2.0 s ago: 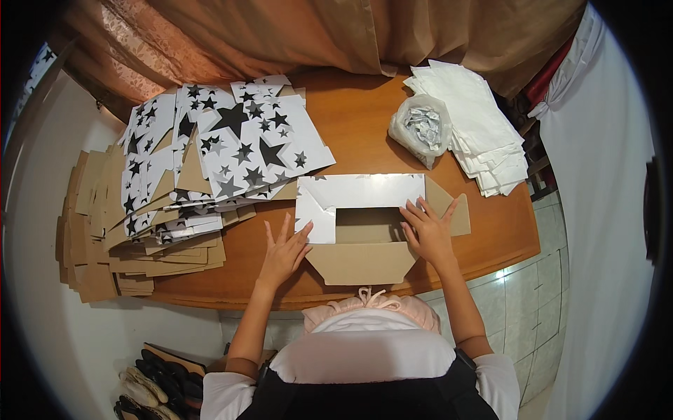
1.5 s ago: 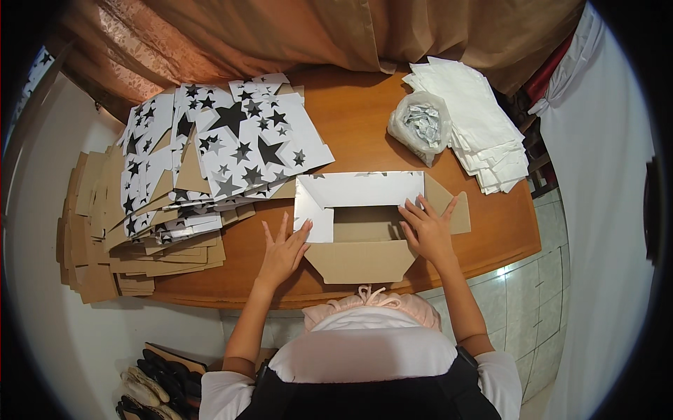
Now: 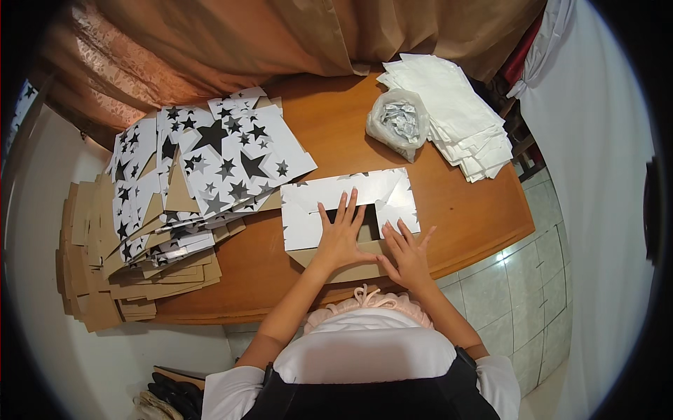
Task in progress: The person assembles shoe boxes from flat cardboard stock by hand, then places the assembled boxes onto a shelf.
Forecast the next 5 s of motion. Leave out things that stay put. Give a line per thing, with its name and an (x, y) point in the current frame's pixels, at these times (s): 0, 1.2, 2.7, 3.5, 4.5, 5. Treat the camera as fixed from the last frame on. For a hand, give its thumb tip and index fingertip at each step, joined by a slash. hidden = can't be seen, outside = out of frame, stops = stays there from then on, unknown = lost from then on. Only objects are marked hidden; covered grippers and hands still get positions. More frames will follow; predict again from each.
right hand: (382, 256)/(384, 228) (377, 251)/(384, 221) (395, 221)/(417, 197) (396, 217)/(432, 190) (381, 233)/(376, 209) (429, 230)/(432, 211)

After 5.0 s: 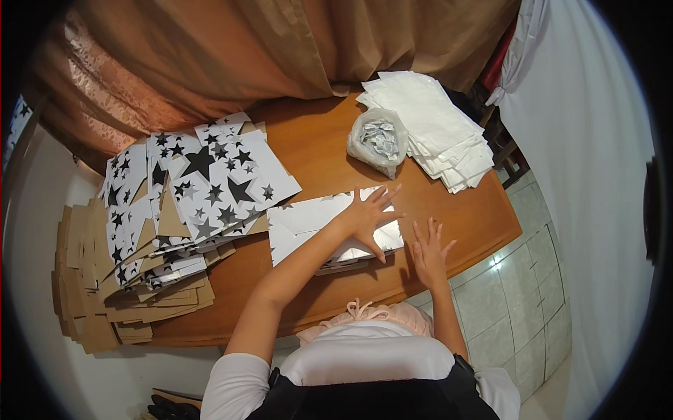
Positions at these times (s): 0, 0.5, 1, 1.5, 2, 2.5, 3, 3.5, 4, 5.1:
star-patterned shoe box: (334, 228) (404, 191) (329, 212) (324, 229) (336, 236) (339, 232) (338, 231) (331, 227) stops
white tissue paper sheet: (427, 113) (427, 113) (427, 113) (427, 113) (427, 113) (427, 113) (427, 113) (427, 113) (432, 115) (381, 187)
left hand: (378, 261)/(402, 214) (403, 224)/(374, 156) (266, 262)/(265, 203) (264, 207)/(267, 188) (294, 210)/(279, 199) (331, 270)/(325, 247) (337, 266)/(333, 254) (398, 186)/(397, 176) (429, 176)/(425, 159) (347, 205)/(344, 175)
right hand: (414, 244)/(416, 225) (399, 264)/(442, 218) (370, 266)/(378, 229) (357, 293)/(342, 289) (360, 279)/(358, 271) (368, 263)/(351, 237) (362, 268)/(359, 255) (424, 189)/(423, 177) (435, 175)/(432, 160) (439, 218)/(446, 199)

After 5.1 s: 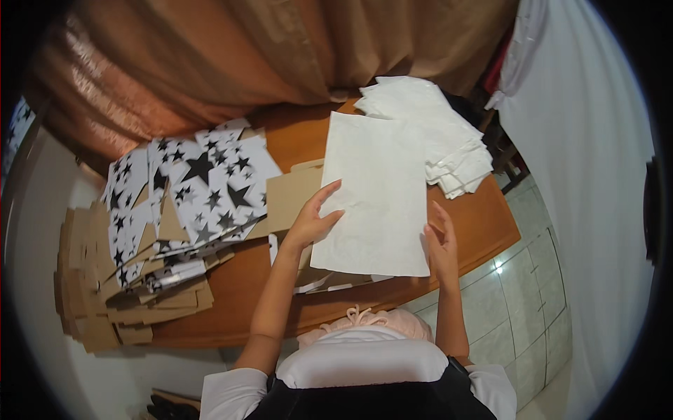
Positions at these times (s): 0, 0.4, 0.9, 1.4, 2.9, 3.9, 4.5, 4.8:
white tissue paper sheet: (374, 196) (329, 224) (328, 228) (330, 228) (333, 227) (331, 232) stops
left hand: (342, 214)/(339, 184) (302, 251)/(297, 229) (327, 261)/(321, 231) (337, 264)/(337, 242) (339, 288)/(341, 246) (339, 279)/(340, 279) (310, 241)/(310, 236) (311, 230)/(308, 209)
right hand: (433, 226)/(440, 207) (385, 239)/(378, 226) (357, 256)/(355, 227) (345, 265)/(344, 241) (371, 280)/(350, 247) (364, 276)/(362, 275) (366, 250)/(361, 243) (355, 217)/(351, 198)

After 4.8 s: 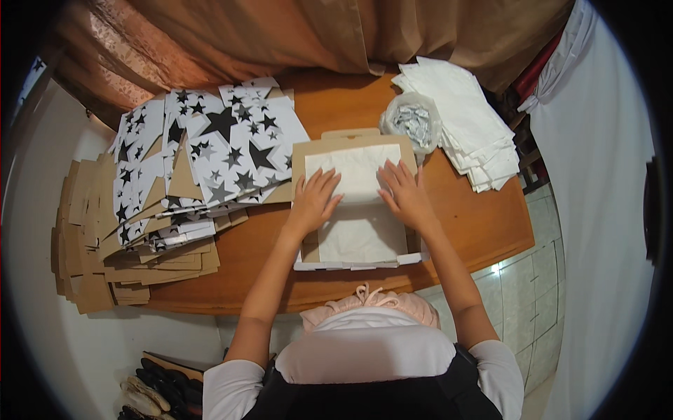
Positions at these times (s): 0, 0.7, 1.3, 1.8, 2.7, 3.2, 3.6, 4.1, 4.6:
star-patterned shoe box: (356, 212) (356, 212) (356, 212) (356, 212) (356, 212) (356, 212) (358, 209) (357, 200) (355, 191)
white tissue paper sheet: (357, 205) (359, 205) (359, 205) (358, 201) (357, 204) (360, 227) (364, 229) (364, 229) hidden
small silica gel packet: hidden hidden (423, 126) (342, 237) (342, 237) hidden hidden hidden hidden
left hand: (338, 197)/(337, 175) (397, 156)/(397, 141) (402, 142)/(398, 138) (310, 163)/(300, 151) (316, 201)/(313, 192) (303, 224)/(316, 222) (308, 221)/(291, 203) (275, 190)/(284, 179) (272, 166)/(303, 178)
right hand: (385, 190)/(384, 171) (420, 146)/(417, 134) (425, 131)/(425, 128) (392, 185)/(397, 165) (405, 192)/(405, 174) (423, 222)/(407, 224) (411, 221)/(416, 197) (431, 181)/(425, 167) (433, 156)/(400, 169)

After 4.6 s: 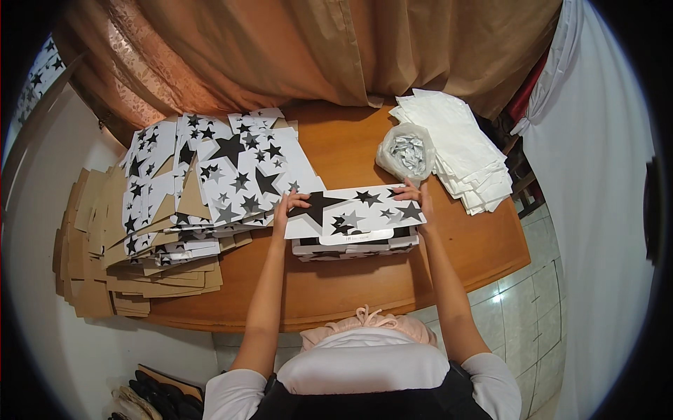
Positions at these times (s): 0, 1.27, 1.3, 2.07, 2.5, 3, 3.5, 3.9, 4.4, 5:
left hand: (278, 193)/(306, 206) (332, 253)/(310, 236) (332, 253)/(310, 237) (349, 264)/(349, 257) (346, 270)/(344, 257) (348, 268)/(343, 254) (350, 267)/(342, 252) (351, 263)/(341, 253) (339, 263)/(334, 250) (345, 258)/(341, 246)
right hand: (427, 184)/(396, 198) (382, 249)/(381, 231) (382, 249)/(381, 231) (380, 253)/(381, 231) (382, 250)/(381, 231) (381, 248)/(380, 230) (380, 246)/(379, 228) (380, 246)/(379, 229) (380, 249)/(379, 230) (362, 254)/(362, 239)

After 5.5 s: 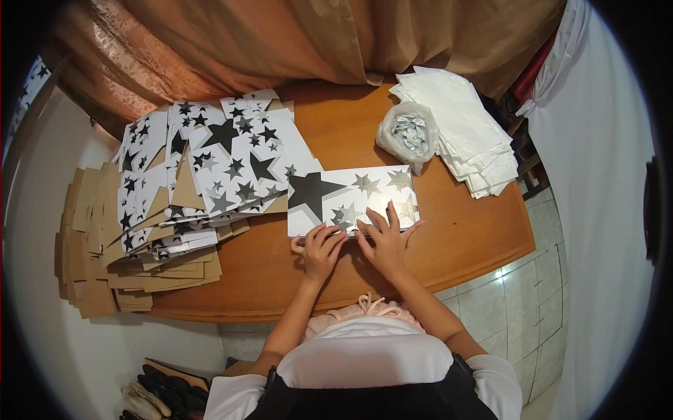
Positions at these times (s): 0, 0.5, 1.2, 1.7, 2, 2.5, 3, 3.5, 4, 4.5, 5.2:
star-patterned shoe box: (352, 203) (352, 203) (356, 201) (350, 200) (352, 199) (354, 198) (361, 196) (297, 181) (125, 208) hidden hidden
left hand: (344, 240)/(343, 234) (340, 238)/(338, 233) (329, 195)/(332, 182) (331, 198)/(331, 184) (338, 201)/(334, 184) (402, 230)/(409, 169) (398, 233)/(415, 154) (309, 238)/(246, 102) (151, 244)/(102, 101) unknown
right hand: (361, 235)/(360, 226) (361, 236)/(360, 225) (337, 234)/(331, 212) (363, 183)/(362, 162) (404, 190)/(411, 171) (435, 235)/(437, 219) (421, 219)/(417, 183) (366, 131)/(358, 91) (209, 167)/(135, 186) unknown

